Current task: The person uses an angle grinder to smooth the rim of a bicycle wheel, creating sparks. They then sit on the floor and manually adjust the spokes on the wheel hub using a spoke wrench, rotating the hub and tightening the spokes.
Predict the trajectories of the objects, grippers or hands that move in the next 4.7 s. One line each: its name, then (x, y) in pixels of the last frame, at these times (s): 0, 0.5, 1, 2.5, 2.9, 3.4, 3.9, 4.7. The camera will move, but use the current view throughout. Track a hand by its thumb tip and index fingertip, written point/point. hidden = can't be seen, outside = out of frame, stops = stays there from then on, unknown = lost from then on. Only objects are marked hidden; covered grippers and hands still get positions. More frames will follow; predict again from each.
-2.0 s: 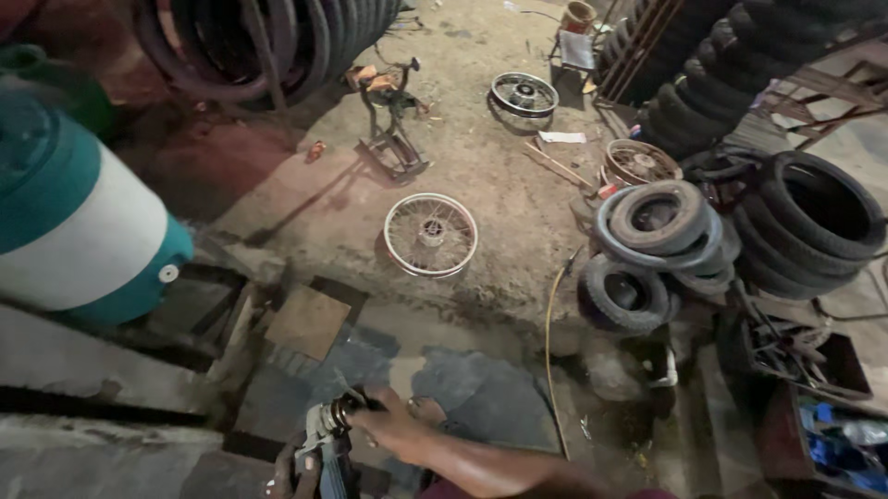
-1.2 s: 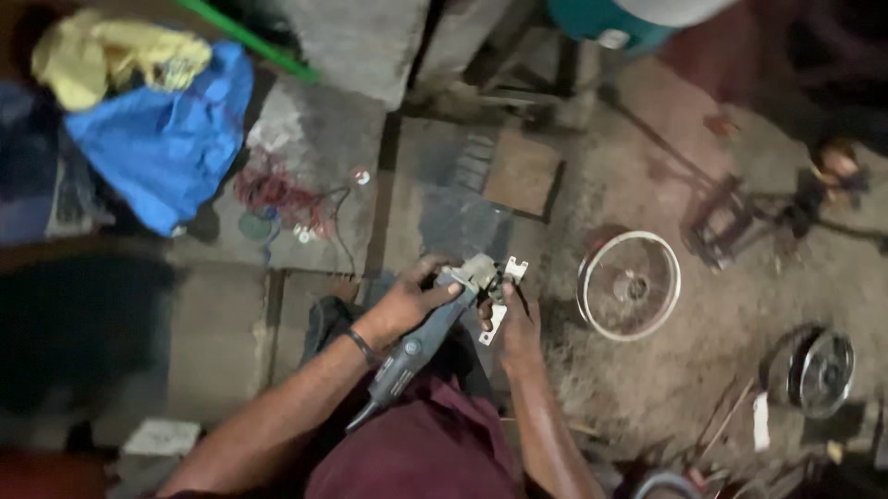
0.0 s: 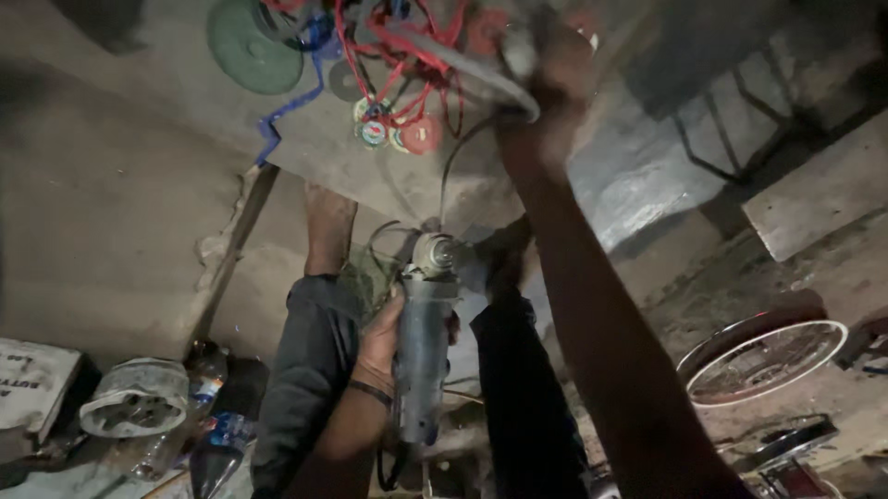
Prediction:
flat metal grinder spanner: (515, 194) (423, 135) (543, 243) (530, 81) (528, 251) (505, 292) (502, 290) (516, 290)
small red cutting disc: (420, 134) (418, 132) (498, 252) (469, 249) (466, 247) (484, 253) (489, 257) (499, 269)
round metal lock nut: hidden (502, 38) hidden (513, 84) (502, 155) (487, 253) (490, 257) (497, 273)
left hand: (397, 290)/(447, 302) (388, 290)/(433, 301) (399, 284)/(446, 300) (407, 277)/(455, 295) (400, 272)/(449, 293) (406, 273)/(453, 293) (409, 277)/(454, 295) (415, 285)/(450, 293)
right hand: (509, 77)/(528, 47) (419, 142)/(439, 108) (498, 257)/(495, 251) (502, 98)/(516, 71) (498, 242)/(505, 227) (485, 269)/(495, 256) (483, 272)/(501, 261) (507, 283)/(518, 279)

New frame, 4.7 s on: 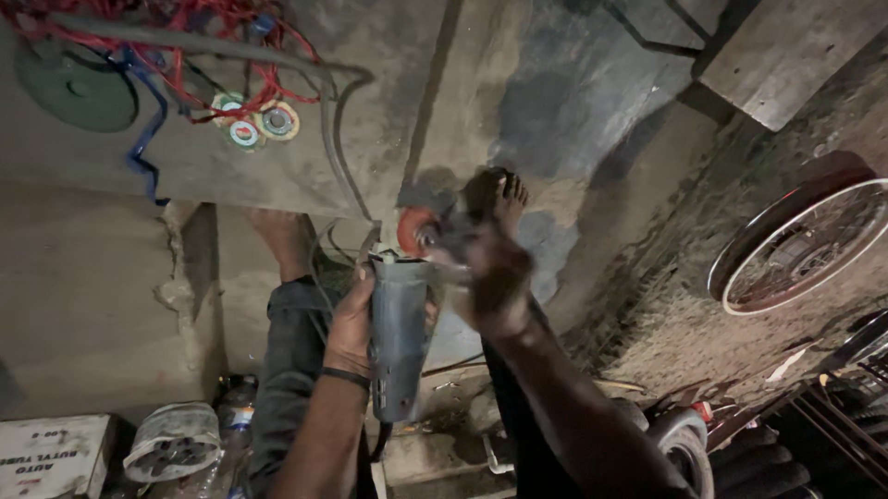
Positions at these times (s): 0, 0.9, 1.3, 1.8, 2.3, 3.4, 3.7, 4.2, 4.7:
grey-blue angle grinder: (398, 322) (391, 325) (393, 323) (378, 327) (373, 338) (397, 319) stops
flat metal grinder spanner: (452, 249) (463, 221) (466, 227) (495, 191) (471, 271) hidden hidden (447, 275) (444, 279)
small red cutting disc: (419, 231) (412, 243) (418, 245) (390, 247) (385, 260) (421, 238) stops
round metal lock nut: (427, 236) (420, 213) (417, 205) (417, 205) hidden (430, 239) stops
left hand: (366, 270)/(413, 268) (357, 276)/(413, 288) (357, 274)/(416, 287) (338, 281)/(399, 293) (333, 293)/(388, 300) (369, 274)/(406, 255) (368, 273)/(395, 239) (372, 278)/(393, 240) (372, 274)/(422, 273)
right hand: (440, 244)/(449, 237) (448, 228)/(442, 222) (441, 233)/(447, 231) (487, 190)/(483, 173) (415, 217)/(430, 179) (441, 257)/(439, 239) (447, 270)/(438, 242) (432, 254)/(449, 245) (447, 277)/(439, 246)

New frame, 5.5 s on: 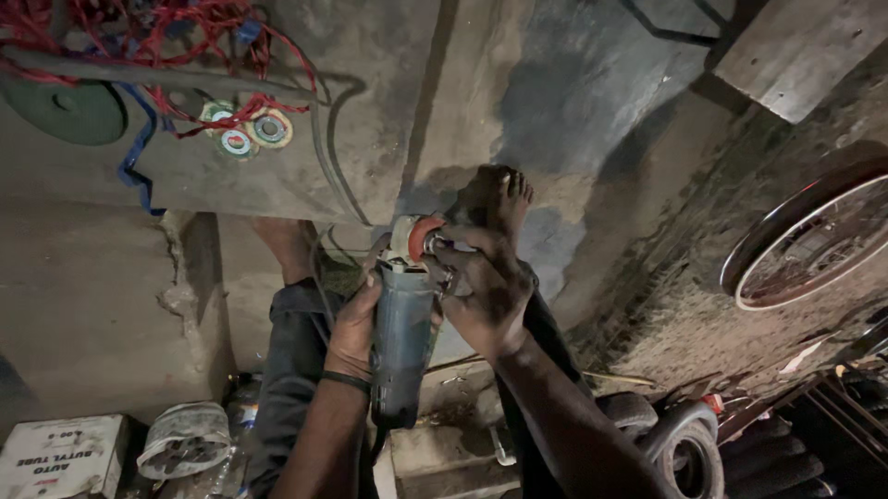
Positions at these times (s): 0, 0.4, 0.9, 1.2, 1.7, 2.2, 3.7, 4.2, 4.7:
grey-blue angle grinder: (402, 326) (397, 326) (395, 323) (395, 322) (400, 322) (398, 316) (567, 393) (696, 398) (738, 362)
flat metal grinder spanner: (447, 280) (481, 291) (461, 251) (449, 246) (462, 245) (460, 241) (573, 148) stops
small red cutting disc: (426, 241) (428, 247) (418, 241) (416, 236) (429, 237) (426, 231) (588, 313) (719, 407) (758, 356)
round metal lock nut: (434, 243) (432, 248) (420, 241) (421, 236) (435, 237) (433, 230) (552, 304) (688, 398) (728, 347)
left hand: (375, 278)/(424, 280) (369, 278)/(412, 271) (362, 277)/(412, 272) (362, 272)/(413, 274) (371, 269)/(422, 279) (374, 272)/(390, 234) (597, 369)/(579, 301) (692, 401)/(654, 353) (719, 355)/(705, 347)
right hand: (434, 265)/(444, 249) (458, 259)/(472, 248) (457, 264)/(472, 223) (448, 255)/(450, 232) (467, 246)/(456, 226) (446, 256)/(446, 229) (589, 425)/(525, 359) (720, 413)/(699, 383) (752, 362)/(727, 344)

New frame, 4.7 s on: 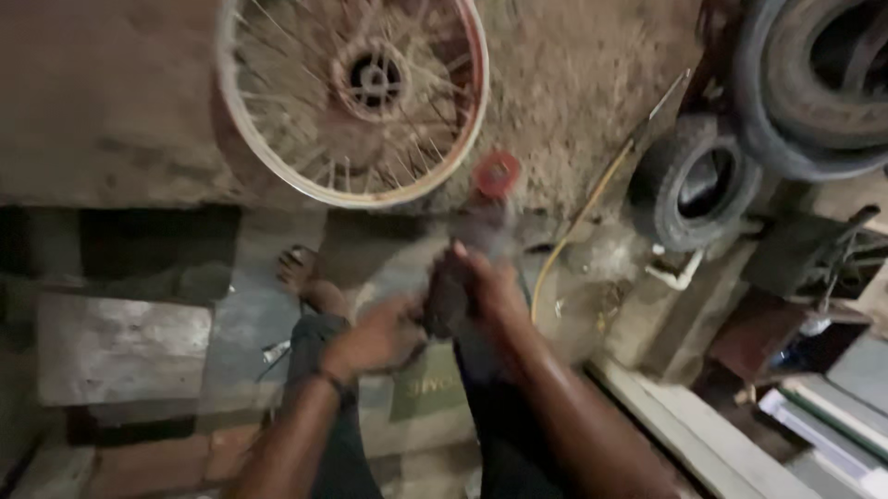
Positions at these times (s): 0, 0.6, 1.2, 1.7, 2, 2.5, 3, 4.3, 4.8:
grey-blue angle grinder: (469, 252) (472, 152) (470, 148) (474, 141) (464, 173) (477, 160) (478, 160) (477, 173) (475, 167)
small red cutting disc: (495, 175) (462, 92) (458, 91) (459, 85) (431, 130) (461, 105) (463, 105) (446, 130) (441, 122)
round metal lock nut: (497, 175) (459, 93) (456, 90) (456, 85) (427, 130) (458, 105) (460, 105) (444, 129) (439, 125)
silver spoked wheel: (361, 76) (362, 79) (363, 81) (365, 78) (367, 81) (362, 84) (368, 86) stops
left hand: (418, 334)/(428, 311) (372, 100)/(336, 93) (380, 91)/(339, 78) (380, 88)/(341, 68) (375, 88)/(343, 64) (370, 95)/(336, 73) (375, 95)/(341, 79) (361, 100)/(351, 78) (366, 94)/(348, 71)
right hand: (464, 250)/(446, 260) (447, 140)/(494, 139) (446, 147)/(474, 145) (442, 142)/(475, 138) (438, 180)/(479, 147) (451, 158)/(503, 144) (451, 157)/(500, 144) (455, 178)/(488, 155) (451, 172)/(462, 170)

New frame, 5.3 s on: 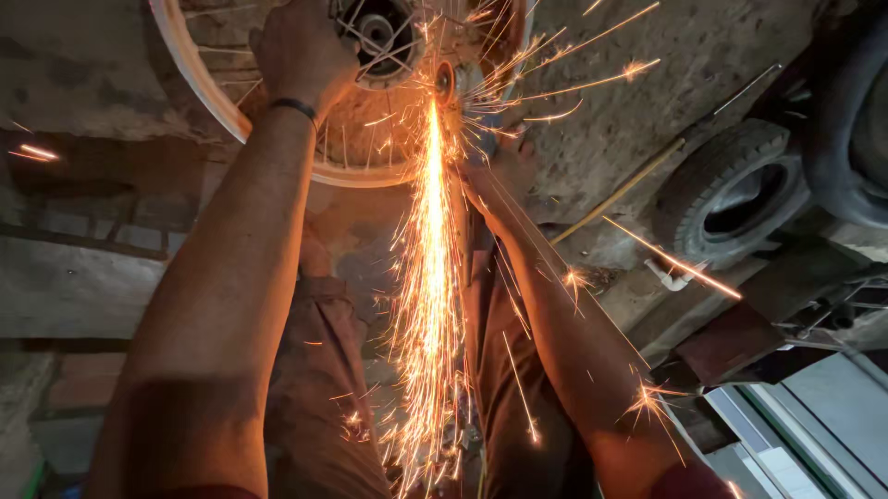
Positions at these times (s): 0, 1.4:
grey-blue angle grinder: (476, 143) (498, 109)
small red cutting disc: (444, 80) (480, 38)
round metal lock nut: (441, 80) (478, 36)
right hand: (440, 156)/(469, 130) (472, 121)/(481, 118)

